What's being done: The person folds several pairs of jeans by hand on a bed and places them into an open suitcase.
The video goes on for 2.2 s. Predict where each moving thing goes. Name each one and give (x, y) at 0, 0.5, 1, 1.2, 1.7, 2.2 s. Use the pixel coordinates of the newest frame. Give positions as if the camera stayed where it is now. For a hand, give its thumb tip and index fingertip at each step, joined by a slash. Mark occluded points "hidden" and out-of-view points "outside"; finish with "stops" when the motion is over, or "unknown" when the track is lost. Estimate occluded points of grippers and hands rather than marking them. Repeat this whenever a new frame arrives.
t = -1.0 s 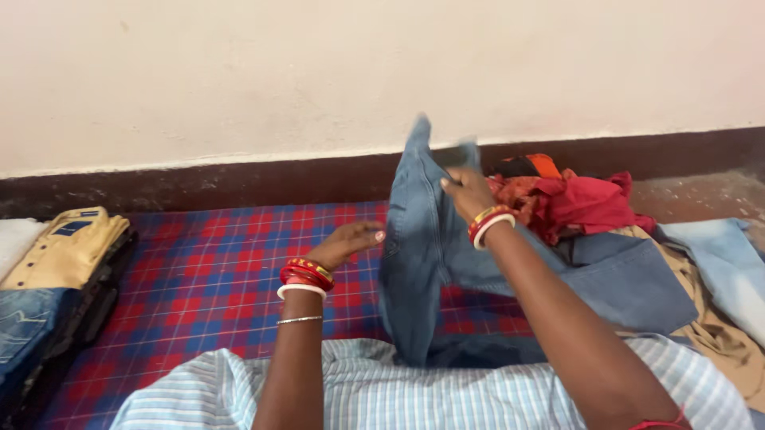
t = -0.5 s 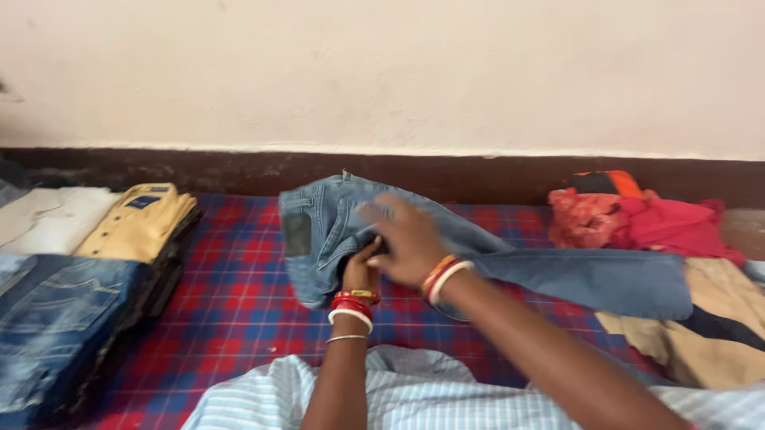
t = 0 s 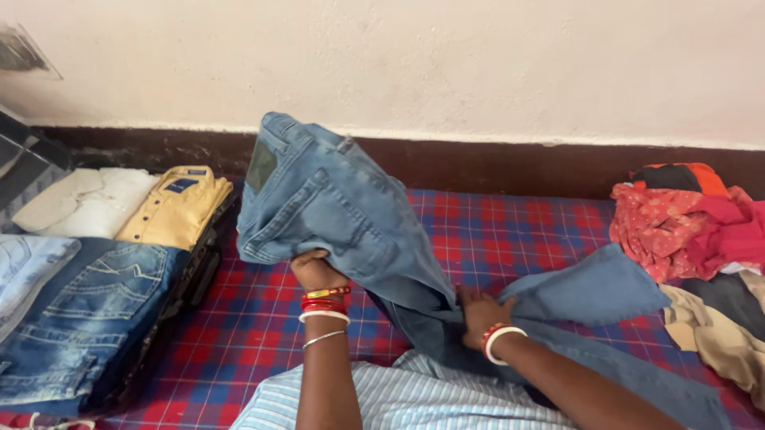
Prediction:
light blue jeans: (400, 275) (426, 129) (409, 250) (417, 264) (388, 267) (407, 271)
left hand: (321, 252)/(318, 221) (318, 243)/(322, 231) (296, 264)/(317, 265) (292, 281)/(310, 269) (222, 287)/(242, 265) (392, 276)/(377, 242)
right hand: (458, 350)/(464, 286) (583, 105)/(582, 84) (506, 286)/(499, 243) (493, 296)/(486, 268) (477, 306)/(454, 273) (478, 318)/(463, 297)

